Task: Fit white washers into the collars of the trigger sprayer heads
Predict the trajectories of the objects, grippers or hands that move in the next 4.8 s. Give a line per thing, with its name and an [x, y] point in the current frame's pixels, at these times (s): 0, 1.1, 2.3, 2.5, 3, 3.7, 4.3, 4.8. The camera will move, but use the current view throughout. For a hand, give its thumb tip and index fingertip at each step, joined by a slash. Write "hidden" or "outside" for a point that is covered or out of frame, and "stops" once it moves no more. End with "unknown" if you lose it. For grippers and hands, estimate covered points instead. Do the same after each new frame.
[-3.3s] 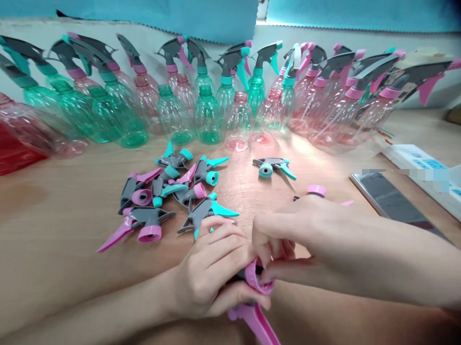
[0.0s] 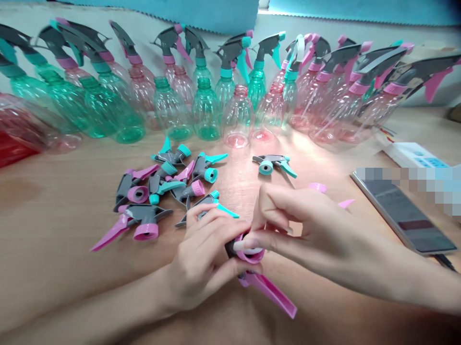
pink and grey trigger sprayer head: [246, 268] [247, 269] [238, 273] [188, 231] [173, 188] [142, 188] stops
teal and grey trigger sprayer head: [272, 164] [272, 164] [272, 164] [272, 164] [272, 164] [277, 156] [256, 241] [253, 245]
white washer: [249, 248] [249, 252] [240, 243] [194, 201] hidden hidden hidden hidden
left hand: [259, 262]/[253, 232] [258, 265]/[256, 233] [250, 261]/[252, 220] [206, 214]/[203, 183] [203, 169]/[202, 157] [268, 170]/[273, 166] [256, 254]/[263, 231] [255, 259]/[259, 250]
right hand: [251, 236]/[284, 235] [270, 247]/[261, 254] [258, 259]/[250, 259] [272, 235]/[254, 232] [350, 205]/[319, 167] [335, 169]/[314, 153] [278, 239]/[281, 247] [275, 249]/[280, 256]

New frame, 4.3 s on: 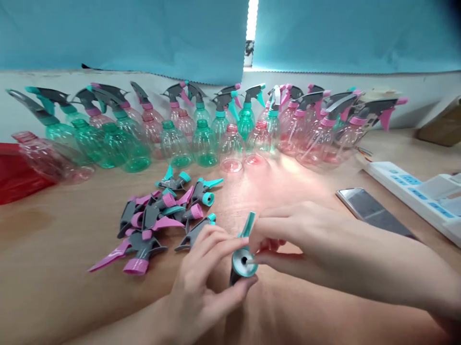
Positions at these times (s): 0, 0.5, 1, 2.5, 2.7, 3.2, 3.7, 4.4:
teal and grey trigger sprayer head: [243, 257] [244, 262] [244, 255] [239, 253] stops
left hand: [250, 273]/[254, 250] [249, 278]/[253, 269] [243, 270]/[246, 263] [237, 270]/[244, 252] [236, 267]/[245, 254] [236, 266]/[245, 255] [236, 264]/[243, 255] [243, 268]/[251, 253]
right hand: [266, 256]/[269, 264] [266, 267]/[269, 273] [274, 269]/[265, 265] [253, 270]/[262, 257] [261, 279]/[263, 266] [261, 275]/[262, 269] [259, 273]/[260, 267] [264, 265]/[257, 282]

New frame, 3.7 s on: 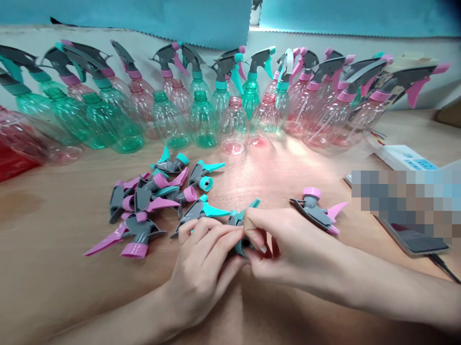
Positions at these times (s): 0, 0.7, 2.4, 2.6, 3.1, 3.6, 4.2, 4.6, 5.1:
teal and grey trigger sprayer head: [242, 235] [243, 237] [245, 245] stops
left hand: [238, 250]/[246, 241] [246, 255]/[254, 240] [256, 267]/[257, 243] [254, 265]/[256, 253] [255, 267]/[252, 239] [256, 267]/[257, 243] [255, 269]/[255, 246] [255, 267]/[254, 240] [258, 270]/[254, 243]
right hand: [263, 259]/[265, 255] [270, 253]/[263, 271] unknown

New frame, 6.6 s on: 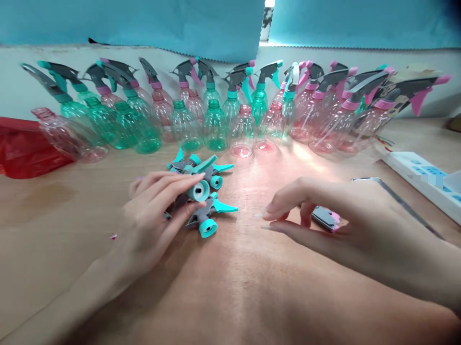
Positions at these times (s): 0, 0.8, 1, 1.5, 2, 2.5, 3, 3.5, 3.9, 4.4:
teal and grey trigger sprayer head: [196, 186] [185, 180] stops
pink and grey trigger sprayer head: [320, 204] [320, 204] [328, 212] [294, 212] [250, 237] [249, 249] [249, 249] [251, 253] stops
white washer: hidden hidden hidden hidden [253, 224] [253, 234] hidden hidden hidden hidden
left hand: [199, 202]/[206, 179] [323, 217]/[308, 205] [355, 202]/[310, 200] [306, 212]/[306, 201] [247, 230]/[258, 218] [249, 240]/[257, 222] [248, 239]/[256, 230] [254, 244]/[258, 231] [254, 246]/[260, 232] [251, 243]/[256, 231]
right hand: [279, 225]/[274, 222] [315, 168]/[306, 159] [329, 155]/[320, 147] [323, 164]/[314, 157] [269, 224]/[277, 228] [260, 237]/[268, 225] [266, 249]/[269, 236] [270, 238]/[271, 233] [268, 247]/[272, 239] [264, 252]/[266, 237]

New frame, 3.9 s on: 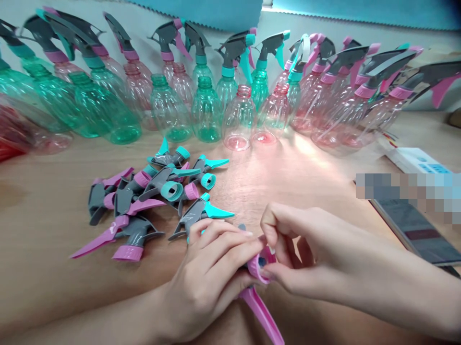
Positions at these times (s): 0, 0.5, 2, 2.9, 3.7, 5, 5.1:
pink and grey trigger sprayer head: [252, 281] [248, 279] [250, 282] [251, 281] [251, 283] [254, 292] [258, 301]
left hand: [256, 271]/[264, 252] [253, 267]/[258, 250] [259, 274]/[255, 257] [258, 269]/[254, 255] [257, 273]/[254, 260] [262, 283]/[266, 270] [262, 285]/[267, 274]
right hand: [273, 271]/[280, 265] [268, 276]/[272, 261] [277, 279]/[277, 303] [283, 268]/[266, 278] [267, 259]/[265, 270] unknown

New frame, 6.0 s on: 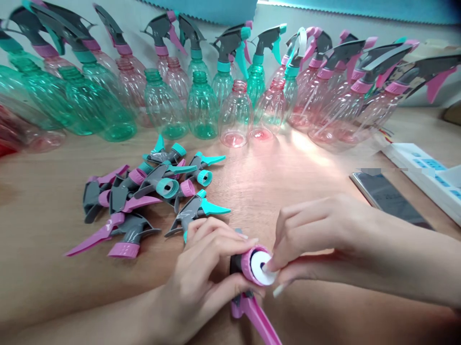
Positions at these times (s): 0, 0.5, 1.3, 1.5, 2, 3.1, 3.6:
pink and grey trigger sprayer head: [248, 283] [248, 283] [248, 281] [247, 283] [249, 287] [188, 187] [188, 187]
left hand: [259, 281]/[258, 254] [258, 277]/[258, 256] [258, 276]/[258, 253] [261, 280]/[256, 258] [262, 286]/[262, 259] [202, 181]/[201, 153] [90, 173]/[101, 165]
right hand: [286, 285]/[270, 290] [277, 258]/[274, 265] [278, 271]/[273, 266] [278, 273]/[268, 267] [281, 272]/[283, 271] [270, 232]/[258, 226] [227, 254]/[218, 185]

